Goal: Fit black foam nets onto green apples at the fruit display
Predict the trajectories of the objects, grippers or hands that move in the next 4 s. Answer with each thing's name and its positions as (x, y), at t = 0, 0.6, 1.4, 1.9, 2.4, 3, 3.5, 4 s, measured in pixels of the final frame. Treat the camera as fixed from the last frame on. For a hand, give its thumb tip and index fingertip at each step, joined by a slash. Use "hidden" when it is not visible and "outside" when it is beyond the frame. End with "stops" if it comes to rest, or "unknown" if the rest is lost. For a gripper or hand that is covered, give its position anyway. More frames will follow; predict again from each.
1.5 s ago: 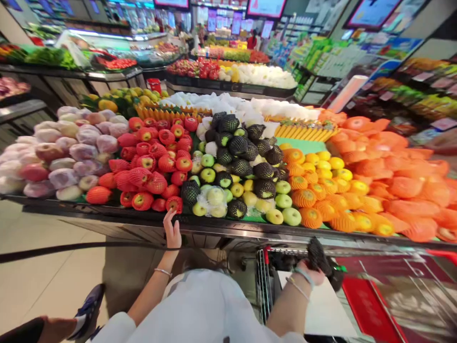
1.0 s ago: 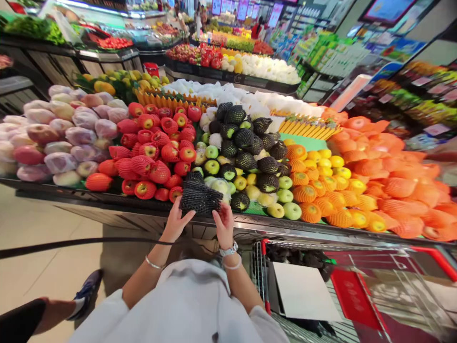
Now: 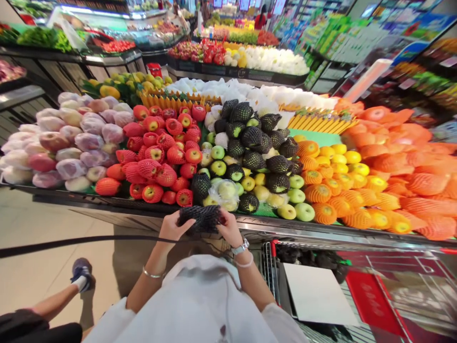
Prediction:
black foam net: (200, 218) (208, 208) (203, 212) (223, 217) (201, 214) (187, 204) (201, 192) (213, 201)
left hand: (194, 221)/(192, 214) (205, 219)/(207, 217) (189, 206)/(200, 220) (214, 211)/(213, 213) (193, 204)/(193, 205) (180, 196)/(184, 196) (192, 191)/(192, 190) (205, 202)/(199, 194)
right hand: (216, 223)/(210, 216) (211, 223)/(203, 206) (218, 217)/(215, 207) (241, 212)/(236, 210) (247, 188)/(241, 187) (305, 207)/(309, 201) (302, 211)/(312, 198) unknown

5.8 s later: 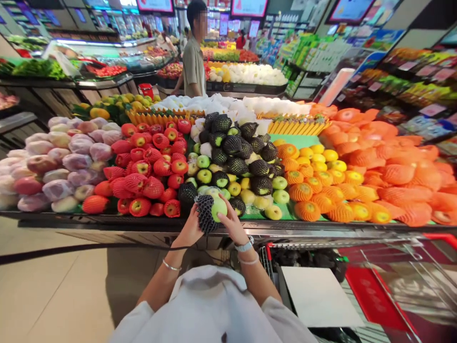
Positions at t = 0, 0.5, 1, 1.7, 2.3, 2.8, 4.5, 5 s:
black foam net: (206, 212) (209, 211) (207, 208) (221, 208) (219, 213) (221, 213) (198, 220) (202, 222)
green apple: (216, 209) (214, 207) (212, 204) (220, 207) (217, 212) (222, 213) (197, 221) (199, 224)
left hand: (210, 222)/(211, 207) (215, 217)/(209, 202) (210, 217)/(206, 202) (203, 209)/(206, 205) (207, 203)/(209, 200) (205, 208)/(213, 207) (188, 209)/(190, 207) unknown
right hand: (218, 214)/(219, 195) (204, 236)/(223, 197) (212, 219)/(218, 198) (230, 213)/(231, 202) (223, 219)/(224, 203) (230, 213)/(221, 211) (208, 222)/(204, 209) (215, 218)/(211, 215)

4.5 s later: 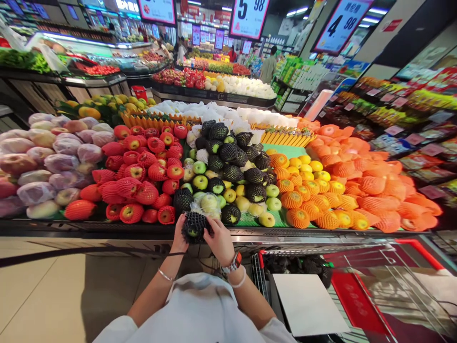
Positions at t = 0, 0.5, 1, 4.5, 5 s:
black foam net: (195, 227) (198, 229) (189, 229) (207, 229) (210, 230)
green apple: (195, 228) (197, 231) (189, 230) (207, 227) (210, 228)

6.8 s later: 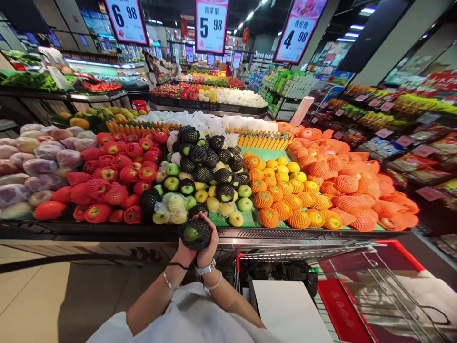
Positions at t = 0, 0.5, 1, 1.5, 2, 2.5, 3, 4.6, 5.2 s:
black foam net: (196, 234) (189, 218) (175, 207) (179, 210) (179, 211) (174, 208) (175, 208) (167, 184) (162, 190)
green apple: (195, 233) (189, 217) (175, 207) (179, 210) (179, 211) (174, 208) (175, 208) (167, 184) (162, 190)
right hand: (216, 232)/(205, 219) (207, 211)/(199, 206) (190, 201)/(187, 192) (192, 203)/(188, 200) (190, 201)/(185, 197) unknown

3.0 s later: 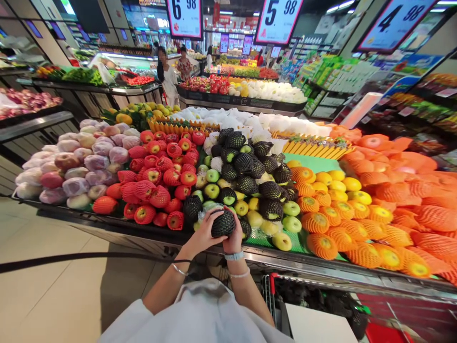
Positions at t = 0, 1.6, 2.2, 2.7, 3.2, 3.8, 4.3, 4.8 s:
black foam net: (223, 223) (209, 192) (204, 198) stops
green apple: (223, 223) (209, 192) (204, 198) stops
black foam net: hidden hidden hidden (245, 233) (205, 230) (204, 230) (198, 230) (204, 232)
left hand: (225, 235)/(223, 212) (214, 199)/(207, 186) (184, 206)/(179, 198) (207, 230)/(210, 214) (206, 237)/(208, 222) (195, 223)/(194, 224) (192, 225)/(194, 219) (191, 228)/(187, 229)

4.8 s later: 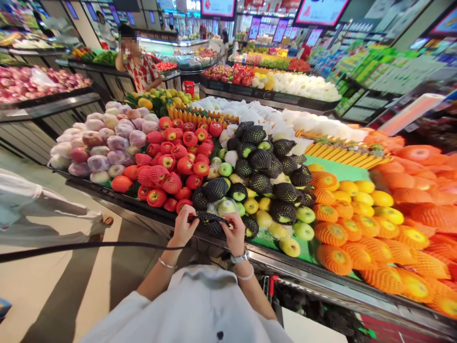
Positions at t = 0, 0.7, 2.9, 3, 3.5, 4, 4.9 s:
black foam net: (211, 223) (213, 227) (182, 215) (181, 217) (185, 230) (214, 238) (215, 211)
green apple: (226, 170) (226, 170) (226, 169) (226, 168) (229, 170) (228, 202) (225, 208)
left hand: (199, 217)/(195, 217) (209, 236)/(212, 213) (171, 216)/(176, 213) (174, 217)/(175, 214) (185, 222)/(189, 221) (207, 240)/(228, 225) (206, 216)/(206, 210)
right hand: (222, 220)/(221, 218) (225, 229)/(221, 221) (219, 174)/(222, 165) (217, 174)/(222, 165) (222, 173)/(232, 163) (237, 199)/(227, 195) (232, 210)/(231, 199)

